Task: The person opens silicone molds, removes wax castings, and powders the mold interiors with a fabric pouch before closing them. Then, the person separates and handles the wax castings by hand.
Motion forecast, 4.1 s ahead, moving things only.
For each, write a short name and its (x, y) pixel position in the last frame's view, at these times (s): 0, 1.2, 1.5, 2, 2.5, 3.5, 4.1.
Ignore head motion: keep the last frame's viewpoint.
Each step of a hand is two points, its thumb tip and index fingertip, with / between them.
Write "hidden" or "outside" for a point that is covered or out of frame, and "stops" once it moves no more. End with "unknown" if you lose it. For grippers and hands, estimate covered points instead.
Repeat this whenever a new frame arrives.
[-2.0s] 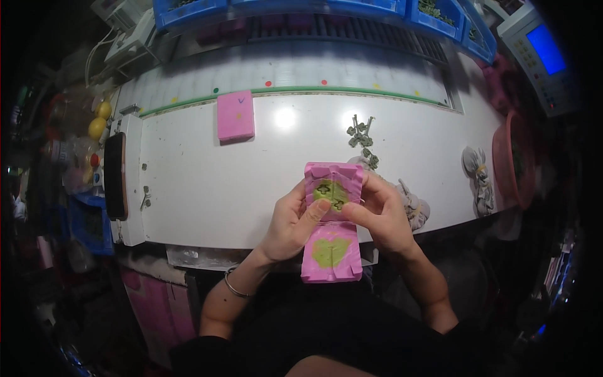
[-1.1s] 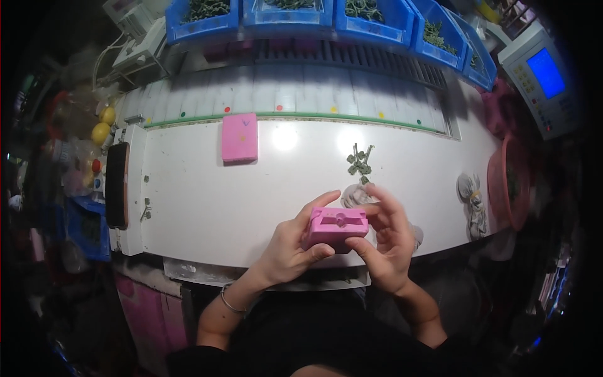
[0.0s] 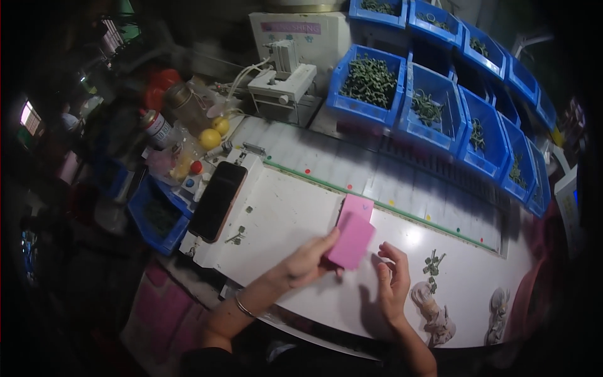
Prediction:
pink silicone mold: (351, 241) (257, 126) (257, 126) hidden hidden hidden hidden
left hand: (335, 227)/(355, 243) (245, 147)/(238, 146) (197, 182)/(199, 176) (204, 237)/(194, 217) (221, 247)/(204, 221) (214, 235)/(189, 211) (217, 237)/(191, 212)
right hand: (378, 265)/(385, 247) (372, 266)/(366, 263) (376, 268)/(370, 264) stops

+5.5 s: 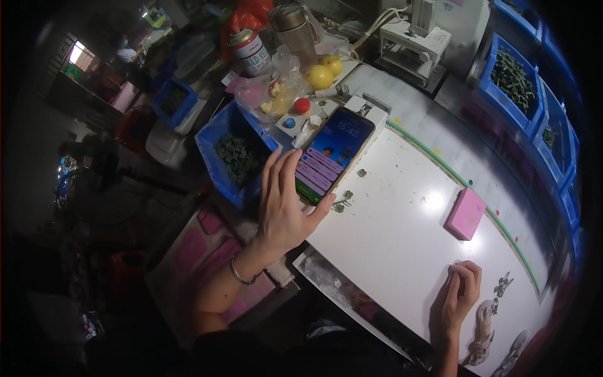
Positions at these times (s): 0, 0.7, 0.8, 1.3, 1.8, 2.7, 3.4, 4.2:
pink silicone mold with pen marks: (464, 214) (464, 214) (472, 210) (472, 307) (476, 311) (465, 314) (462, 306) (472, 311)
green wax clover casting: hidden hidden hidden hidden hidden hidden (457, 291) (466, 307)
right hand: (458, 273)/(455, 268) (456, 273)/(460, 264) (456, 277)/(466, 265) (447, 319)/(498, 293) (453, 324)/(498, 303) (463, 320)/(457, 312) (458, 323)/(454, 311) (456, 314)/(451, 319)

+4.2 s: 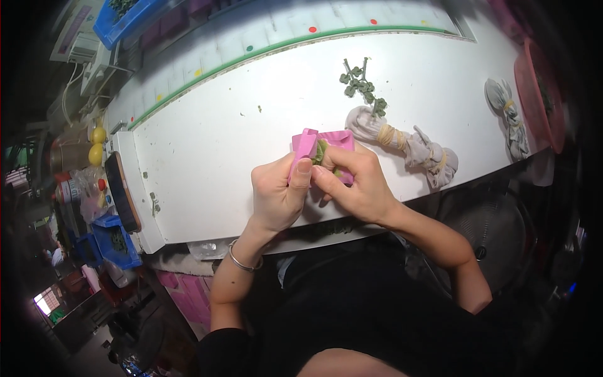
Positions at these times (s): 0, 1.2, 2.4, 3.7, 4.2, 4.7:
pink silicone mold with pen marks: (320, 156) (326, 152) (288, 172) (298, 180) (302, 170) (305, 153)
green wax clover casting: (318, 155) (330, 153) (263, 178) (309, 157) (316, 152) (322, 150)
left hand: (309, 158)/(310, 173) (321, 148)/(326, 170) (265, 218)/(294, 121) (256, 148)/(311, 125) (272, 129)/(315, 127) (282, 126)/(315, 119)
right hand: (315, 172)/(327, 178) (320, 167)/(328, 177) (326, 183)/(317, 204) (339, 148)/(331, 149) (336, 148)/(332, 137) (337, 160)/(327, 152)

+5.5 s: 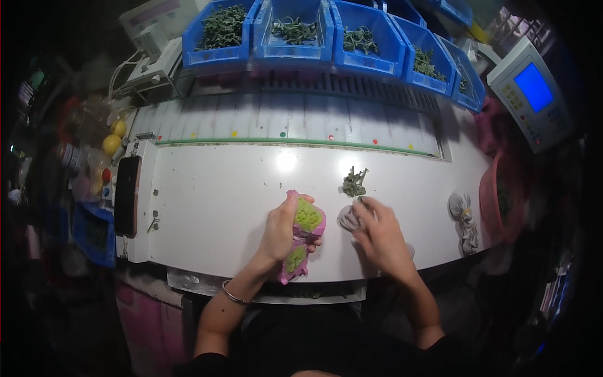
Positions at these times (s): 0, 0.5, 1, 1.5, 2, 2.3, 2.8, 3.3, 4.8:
pink silicone mold with pen marks: (301, 236) (310, 235) (312, 228) (325, 228) (310, 238) (312, 242) (302, 214) (289, 203) (174, 126)
fabric powder pouch tied with rubber bands: (356, 222) (335, 215) (337, 215) (345, 206) (328, 204) (327, 204) (321, 229) (336, 227) (319, 217)
left hand: (292, 192)/(314, 205) (301, 193)/(320, 198) (304, 188)/(322, 191) (322, 191)/(331, 195) (305, 194)/(324, 194) (311, 198)/(329, 200) (281, 178)/(313, 189) (270, 178)/(290, 186) (174, 134)/(179, 131)
right hand: (362, 226)/(360, 200) (354, 244)/(333, 210) (354, 243)/(337, 209) (366, 238)/(343, 208) (346, 236)/(331, 203) (341, 240)/(324, 207) (339, 263)/(314, 236) (347, 259)/(330, 229) (319, 249)/(309, 215)

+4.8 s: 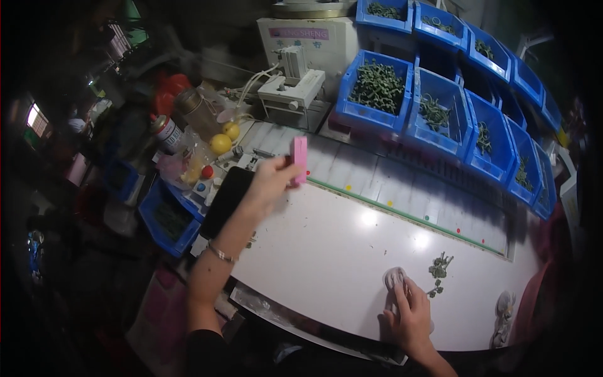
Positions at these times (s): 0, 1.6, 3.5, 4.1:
fabric powder pouch tied with rubber bands: (399, 287) (474, 299) stops
green wax clover casting: (435, 288) (441, 282) hidden (406, 309)
right hand: (388, 313)/(396, 284) (424, 289)/(430, 297) (446, 289)/(448, 288) (418, 309)/(429, 305)

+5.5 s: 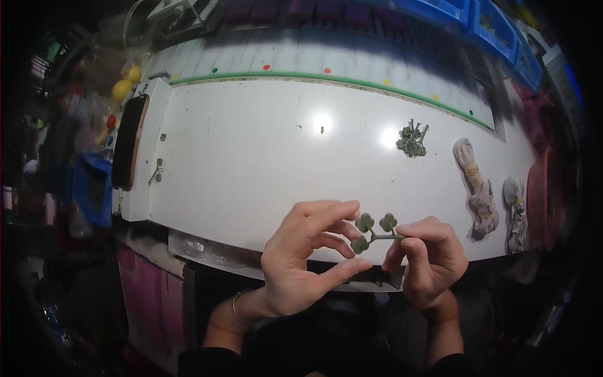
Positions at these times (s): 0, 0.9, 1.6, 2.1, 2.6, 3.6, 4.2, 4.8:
green wax clover casting: (375, 233) (367, 202) (384, 186) (345, 155) (340, 155) hidden hidden hidden
green wax clover casting: (412, 140) (412, 140) (412, 140) (412, 140) (398, 151) (391, 203) (396, 203) (402, 210)
left hand: (363, 264)/(354, 204) (375, 217)/(381, 207) (389, 206)/(390, 201) (354, 176)/(359, 164) (341, 152)/(348, 138) (379, 206)/(389, 190) (382, 212)/(392, 195) (390, 220)/(406, 204)
right hand: (403, 238)/(400, 228) (382, 221)/(397, 208) (399, 212)/(398, 218) (416, 169)/(413, 166) (417, 150)/(414, 139) (409, 205)/(421, 189) (415, 214)/(425, 201) (421, 217)/(429, 208)

